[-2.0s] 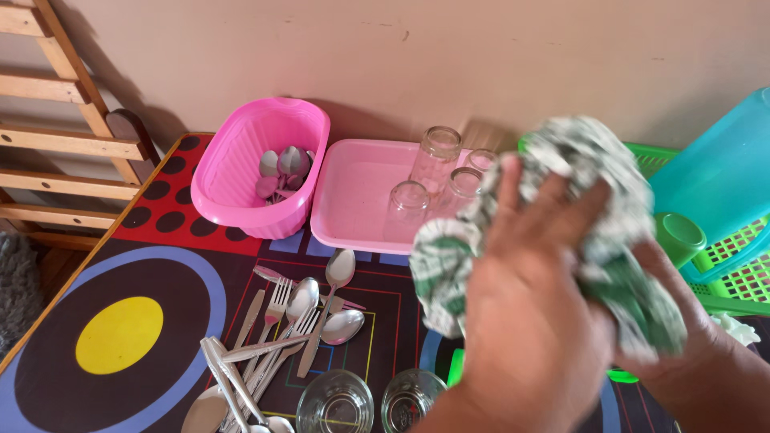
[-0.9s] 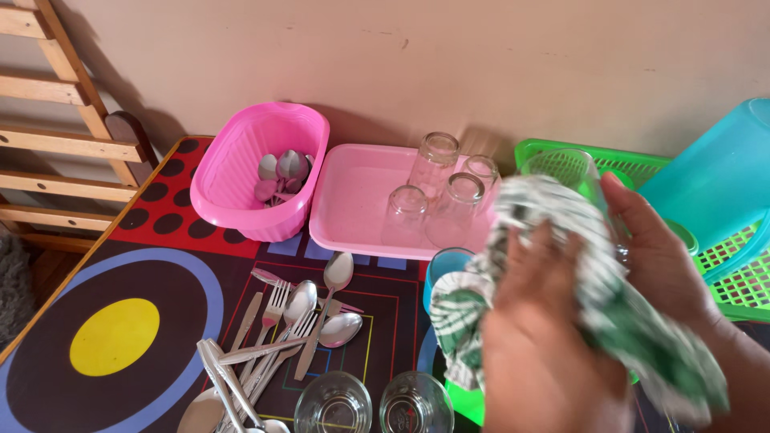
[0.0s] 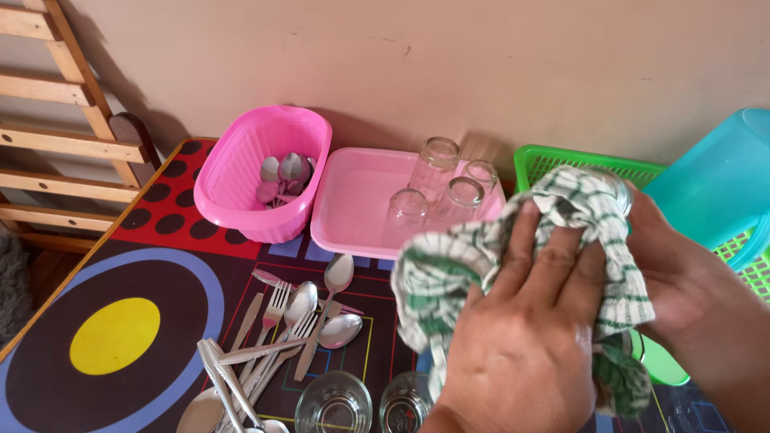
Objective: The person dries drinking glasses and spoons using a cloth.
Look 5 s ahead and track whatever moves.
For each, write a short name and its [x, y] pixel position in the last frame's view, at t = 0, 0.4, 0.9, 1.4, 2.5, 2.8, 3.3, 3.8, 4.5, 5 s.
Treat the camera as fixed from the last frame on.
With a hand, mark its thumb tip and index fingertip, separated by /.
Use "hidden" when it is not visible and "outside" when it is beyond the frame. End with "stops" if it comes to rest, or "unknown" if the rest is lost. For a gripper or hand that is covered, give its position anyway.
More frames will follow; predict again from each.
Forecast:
green and white checked cloth: [529, 247] [506, 230] [565, 171] [528, 207] [474, 361] [447, 216] [437, 241] [375, 170] [411, 155] [264, 303]
clear drinking glass: [608, 192] [600, 211] [589, 290] [572, 307] [519, 249] [517, 216] [442, 203] hidden hidden [379, 208]
left hand: [588, 318]/[598, 235] [562, 308]/[576, 225] [556, 167]/[573, 132] [528, 167]/[518, 180] [468, 218]/[483, 248] [459, 229]/[445, 260] [425, 243]/[401, 160] [380, 184]/[347, 149] [382, 153]/[374, 152] [343, 261]/[336, 253]
right hand: [616, 191]/[577, 189] [607, 197]/[557, 200] [637, 214]/[561, 220] [540, 261]/[507, 239] [476, 288]/[573, 185] [490, 236]/[560, 158] [443, 156]/[403, 178] [414, 167]/[390, 190] [418, 179]/[398, 185] [450, 228]/[426, 240]

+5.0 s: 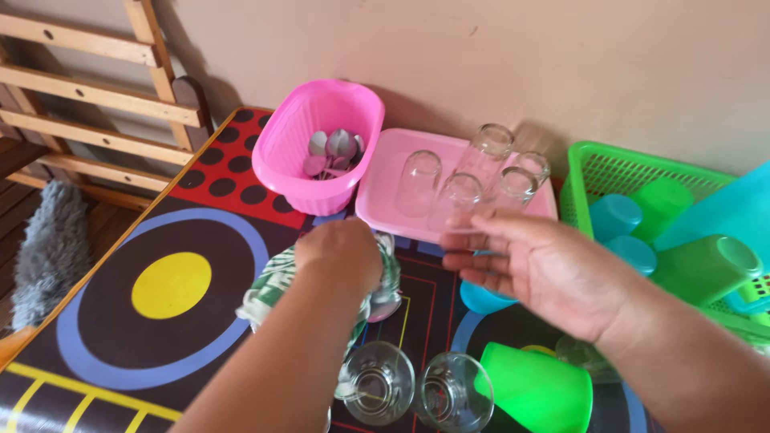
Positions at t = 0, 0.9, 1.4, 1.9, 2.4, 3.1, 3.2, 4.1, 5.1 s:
green and white checked cloth: [279, 286] [507, 172] [451, 214] [519, 145] [483, 178] [512, 233] [497, 223] [546, 253] [562, 278]
metal spoon: hidden hidden [746, 217] [769, 414] [717, 399] [685, 403] [652, 343] [675, 283] hidden
left hand: [361, 245]/[354, 236] [481, 199]/[448, 159] [396, 138]/[456, 131] [528, 86]/[522, 113] [557, 132]/[545, 132] [539, 203]/[531, 186] [516, 213]/[515, 191] [566, 291]/[574, 268] [535, 203]/[551, 214]
right hand: [483, 214]/[455, 226] [485, 236]/[451, 223] [657, 194]/[617, 182] [600, 258]/[572, 289] [594, 273]/[579, 293] [583, 299]/[557, 311] [590, 288]/[555, 297] [660, 278]/[651, 291] [578, 288]/[543, 265]

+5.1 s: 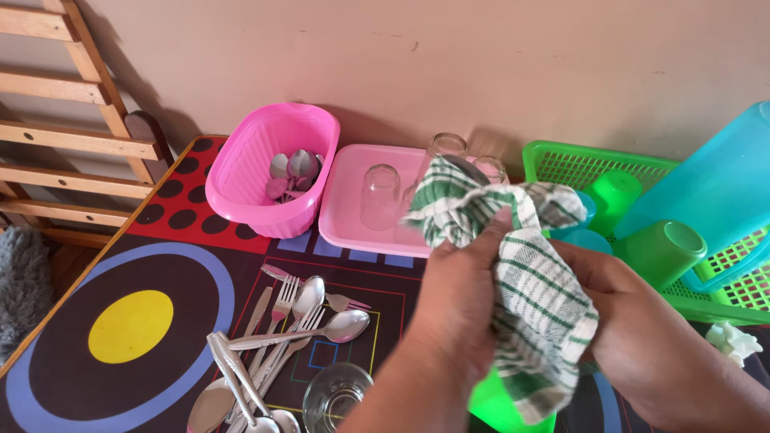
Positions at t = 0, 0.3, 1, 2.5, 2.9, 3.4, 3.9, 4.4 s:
green and white checked cloth: [517, 271] [496, 246] [454, 226] [560, 281] [549, 227] [591, 274] [468, 213] [507, 283]
metal spoon: hidden hidden [514, 254] [531, 195] [533, 196] [537, 199] [543, 269] [487, 209]
left hand: [490, 204]/[508, 214] [494, 207]/[497, 212] [480, 194]/[488, 205] [574, 217]/[583, 232] [555, 176]/[548, 171] [591, 207]/[586, 200] [509, 184]/[499, 181] [501, 223]/[503, 206]
right hand: [539, 282]/[511, 263] [539, 282]/[517, 285] [550, 276]/[537, 298] [593, 274]/[562, 262] [617, 279]/[607, 303] [614, 294]/[600, 313] [585, 304]/[572, 323] [560, 309]/[551, 330]

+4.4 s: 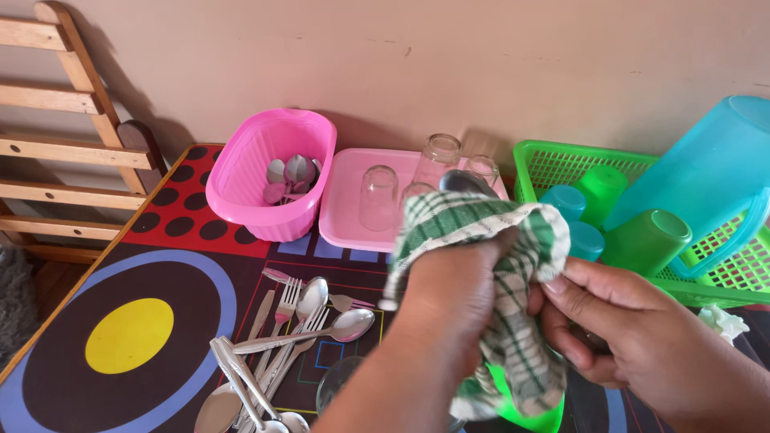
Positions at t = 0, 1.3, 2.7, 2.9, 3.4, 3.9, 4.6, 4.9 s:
green and white checked cloth: [505, 265] [326, 229] [244, 314] [246, 283] [254, 298] [229, 235] [364, 276] [505, 191]
metal spoon: [481, 198] [354, 155] hidden hidden hidden hidden hidden hidden
metal spoon: hidden hidden hidden hidden hidden hidden [540, 205] [553, 278]
left hand: [497, 207]/[498, 192] [347, 207]/[354, 212] [317, 282]/[302, 265] [315, 257]/[323, 246] [323, 270]/[328, 263] [326, 192]/[328, 180] [360, 196]/[325, 154] [509, 152]/[477, 136]
right hand: [555, 289]/[546, 310] [390, 183]/[368, 192] [412, 260]/[393, 266] [416, 255]/[397, 260] [433, 250]/[415, 256] [424, 235]/[406, 230] [536, 185]/[500, 203] [525, 237]/[517, 259]

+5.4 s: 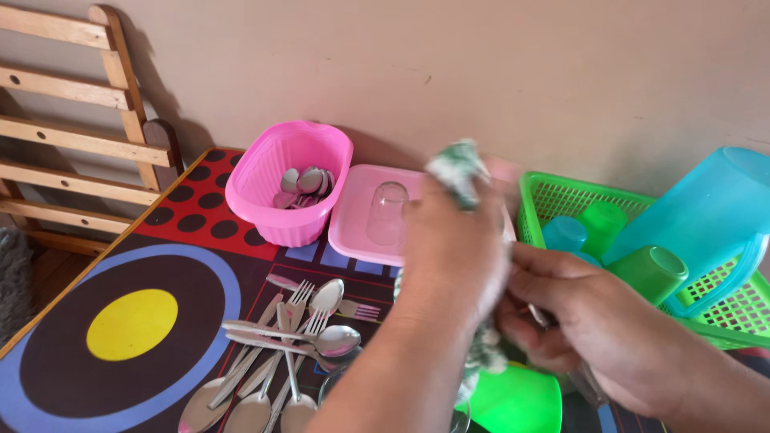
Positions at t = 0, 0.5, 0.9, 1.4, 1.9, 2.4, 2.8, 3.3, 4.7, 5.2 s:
green and white checked cloth: [463, 192] [481, 260] [482, 261] [454, 267] [454, 230] [351, 236] [499, 225] [488, 248] [473, 223] [474, 260]
metal spoon: [539, 315] [541, 327] [540, 308] [501, 287] [530, 260] [543, 265] [545, 261] [549, 256] [521, 259] [529, 296]
left hand: [497, 184]/[458, 184] [499, 193]/[472, 205] [486, 204]/[477, 206] [472, 216]/[462, 213] [462, 222]/[451, 208] [478, 236]/[481, 213] [494, 188]/[464, 172] [476, 222]/[459, 191] [467, 196]/[468, 182] [475, 218]/[476, 210]
right hand: [519, 277]/[499, 292] [521, 285]/[509, 306] [525, 278]/[508, 302] [524, 295]/[508, 316] [560, 276]/[529, 283] [571, 271]/[543, 282] [570, 271]/[574, 295] [560, 260]/[573, 285] [514, 254]/[491, 266] [518, 275]/[505, 295]

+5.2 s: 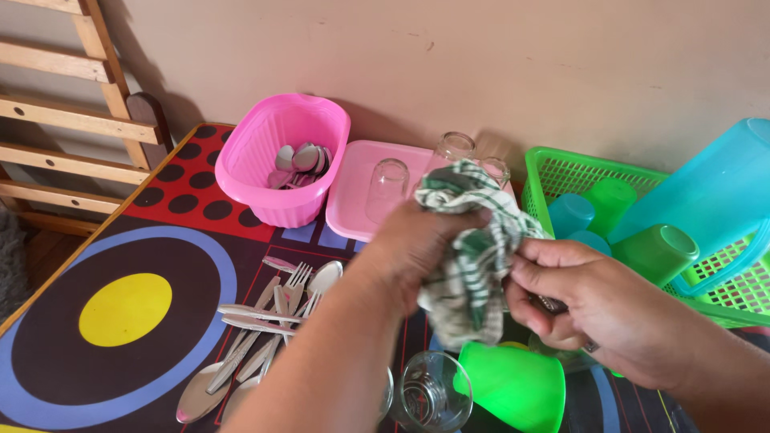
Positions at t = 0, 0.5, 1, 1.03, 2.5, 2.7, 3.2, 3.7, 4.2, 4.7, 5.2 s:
green and white checked cloth: [472, 247] [459, 229] [444, 186] [450, 192] [512, 205] [469, 181] [507, 222] [475, 229] [477, 177] [487, 230] [559, 298]
metal spoon: [529, 283] [510, 254] [502, 229] [504, 226] [566, 284] [530, 233] [525, 234] [554, 232] [548, 243] [478, 167] [570, 222]
left hand: [472, 202]/[473, 193] [477, 200]/[473, 190] [441, 172]/[437, 166] [446, 177]/[446, 171] [480, 162]/[489, 154] [473, 159]/[478, 146] [509, 176]/[506, 162] [467, 222]/[464, 216] [484, 144]/[479, 130] [489, 168]/[499, 182] [555, 261]/[532, 269]
right hand: [518, 262]/[504, 282] [518, 266]/[515, 297] [519, 248]/[501, 272] [519, 245]/[503, 269] [551, 258]/[536, 278] [549, 256]/[532, 278] [547, 257]/[540, 290] [582, 243]/[572, 256] [557, 235]/[542, 265] [539, 250]/[518, 270] [647, 128]/[608, 145]

